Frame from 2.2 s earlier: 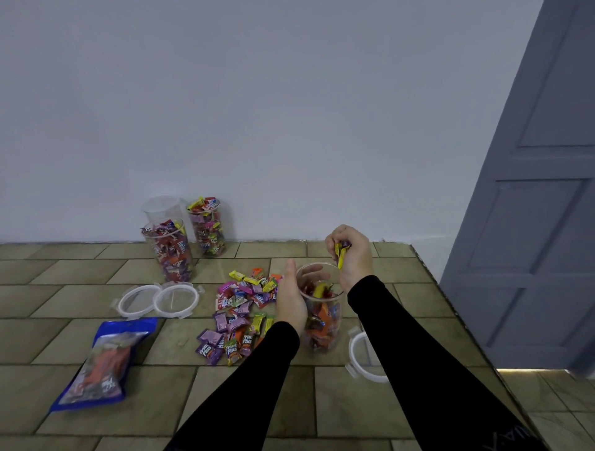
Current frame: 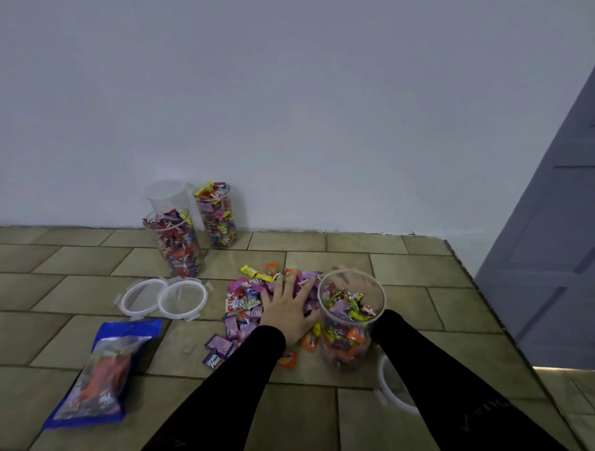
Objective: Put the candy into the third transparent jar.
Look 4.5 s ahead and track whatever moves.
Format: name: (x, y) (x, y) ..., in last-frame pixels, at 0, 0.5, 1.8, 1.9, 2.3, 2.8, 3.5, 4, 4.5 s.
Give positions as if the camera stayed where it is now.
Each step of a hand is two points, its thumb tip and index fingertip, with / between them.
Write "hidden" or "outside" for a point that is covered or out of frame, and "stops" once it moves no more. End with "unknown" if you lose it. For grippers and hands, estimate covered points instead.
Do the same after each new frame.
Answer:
handful of purple and pink candies: hidden (289, 275) (308, 230) (307, 223) (310, 228) (317, 238) (323, 254) (323, 262) hidden
handful of purple and red candies: hidden (323, 279) (365, 227) (368, 222) (379, 229) (382, 239) (380, 238) (377, 239) (374, 238)
left hand: (322, 309)/(311, 277) (309, 277)/(303, 269) (305, 227)/(311, 224) (301, 220)/(307, 213) (306, 225)/(313, 213) (314, 236)/(323, 224) (328, 256)/(335, 251) (324, 245)/(344, 261) (305, 250)/(333, 256)
right hand: (329, 284)/(331, 272) (316, 277)/(316, 267) (372, 209)/(354, 219) (378, 203)/(358, 213) (395, 209)/(368, 212) (399, 215)/(370, 215) (395, 214)/(368, 216) (391, 214)/(364, 217) (389, 213)/(361, 217)

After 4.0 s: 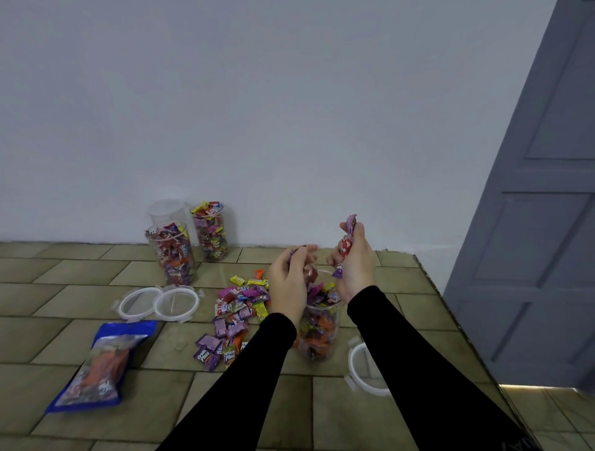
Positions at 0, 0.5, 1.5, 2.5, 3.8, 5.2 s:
handful of purple and red candies: (345, 245) (342, 243) (327, 266) (307, 286) hidden hidden
left hand: (301, 248)/(316, 260) (285, 252)/(308, 258) (288, 259)/(325, 273) (290, 260)/(319, 273) (291, 264)/(319, 279) (293, 296)/(292, 290)
right hand: (356, 224)/(334, 227) (354, 223)/(332, 227) (336, 259)/(332, 253) (308, 298)/(308, 280) (306, 289)/(305, 289) unknown

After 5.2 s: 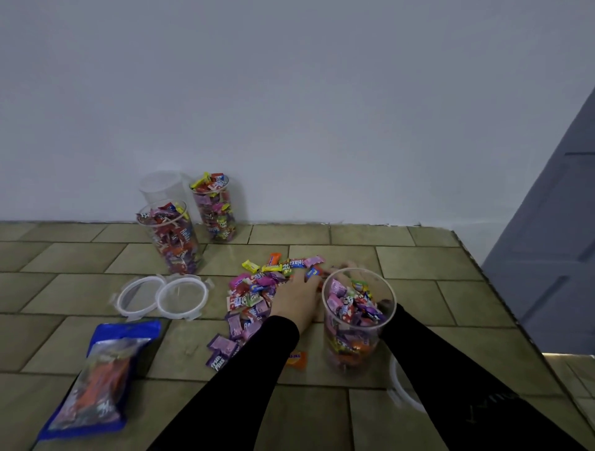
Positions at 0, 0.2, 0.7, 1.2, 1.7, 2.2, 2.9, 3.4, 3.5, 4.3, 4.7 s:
clear plastic jar with candy: (355, 321) (355, 321) (355, 321) (355, 321) (355, 321) (355, 321) (355, 321) (341, 325) stops
handful of orange and brown candies: hidden (309, 274) (313, 271) (307, 232) (319, 253) (332, 275) hidden hidden hidden hidden hidden
handful of pink and blue candies: hidden hidden (344, 262) (367, 221) (382, 234) (382, 235) (374, 257) (339, 289) (338, 297) hidden hidden
left hand: (317, 288)/(314, 279) (316, 283)/(313, 280) (311, 276)/(318, 270) (314, 230)/(319, 221) (327, 247)/(329, 235) (348, 267)/(355, 262) (395, 343)/(335, 250) (373, 346)/(343, 293) (370, 346)/(339, 291) (362, 342)/(340, 290) (370, 345)/(338, 290)

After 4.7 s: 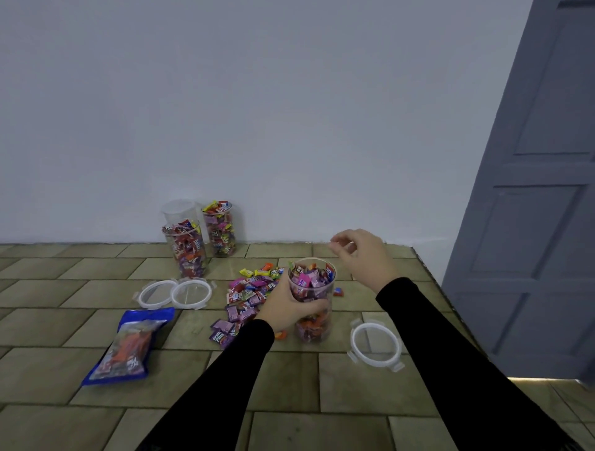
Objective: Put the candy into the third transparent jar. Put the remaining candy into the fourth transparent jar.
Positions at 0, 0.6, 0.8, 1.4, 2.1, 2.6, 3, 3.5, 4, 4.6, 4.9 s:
clear plastic jar with candy: (311, 300) (315, 301) (315, 302) (215, 263) (106, 240) (142, 241) (153, 243) stops
round clip-on plastic lid: (376, 344) (375, 344) (374, 345) (271, 295) (122, 301) (114, 293) (128, 290) stops
tall clear plastic jar: (182, 218) (182, 218) (182, 218) (182, 218) (182, 218) (182, 218) (182, 218) (182, 218) (182, 218) (176, 218) (170, 192)
round clip-on plastic lid: (179, 206) (179, 206) (179, 206) (179, 206) (179, 206) (179, 206) (179, 206) (179, 206) (179, 206) (178, 201) (175, 175)
left hand: (330, 307)/(309, 273) (337, 304)/(306, 270) (337, 305)/(307, 271) (237, 263)/(205, 240) (124, 240)/(94, 225) (152, 239)/(131, 225) (159, 238)/(144, 226) (123, 205)/(128, 204) (151, 212)/(154, 205) (170, 217)/(178, 207) (167, 191)/(175, 178)
right hand: (330, 242)/(331, 243) (383, 328)/(374, 320) (382, 328)/(372, 322) (286, 280)/(282, 277) (140, 290)/(140, 291) (134, 280)/(134, 287) (149, 277)/(150, 281) (145, 244)/(148, 246) (179, 199)/(180, 196) (182, 196)/(187, 194) (181, 174)/(184, 170)

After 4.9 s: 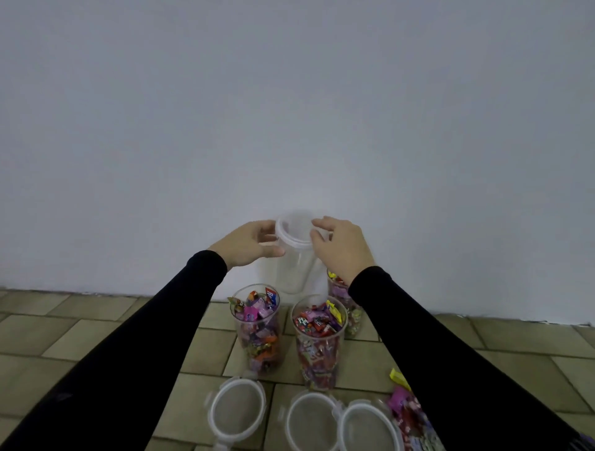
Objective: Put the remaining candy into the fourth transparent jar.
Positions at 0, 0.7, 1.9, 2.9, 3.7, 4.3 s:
tall clear plastic jar: (296, 258) (482, 308) outside outside outside outside
round clip-on plastic lid: (300, 229) (505, 250) outside outside outside outside
left hand: (287, 252)/(293, 229) (484, 281)/(441, 235) outside outside outside outside
right hand: (315, 231)/(311, 220) (566, 254)/(515, 250) outside outside outside outside

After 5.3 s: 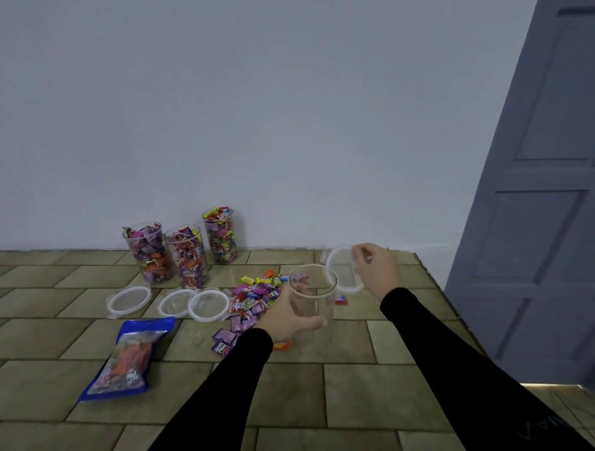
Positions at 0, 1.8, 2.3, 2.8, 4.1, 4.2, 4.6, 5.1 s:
round clip-on plastic lid: (346, 270) (351, 330) stops
handful of assorted wrapped candies: hidden hidden hidden (258, 282) (274, 228) (276, 222) (293, 231) (299, 244)
handful of yellow and red candies: hidden hidden hidden (290, 278) (320, 230) (323, 227) (331, 241) (333, 250)
left hand: (325, 322)/(310, 292) (277, 312)/(271, 293) (281, 283)/(265, 268) (272, 275)/(263, 273) (279, 217)/(286, 223) (278, 209)/(286, 214) (293, 213)/(303, 220) (305, 228)/(311, 236)

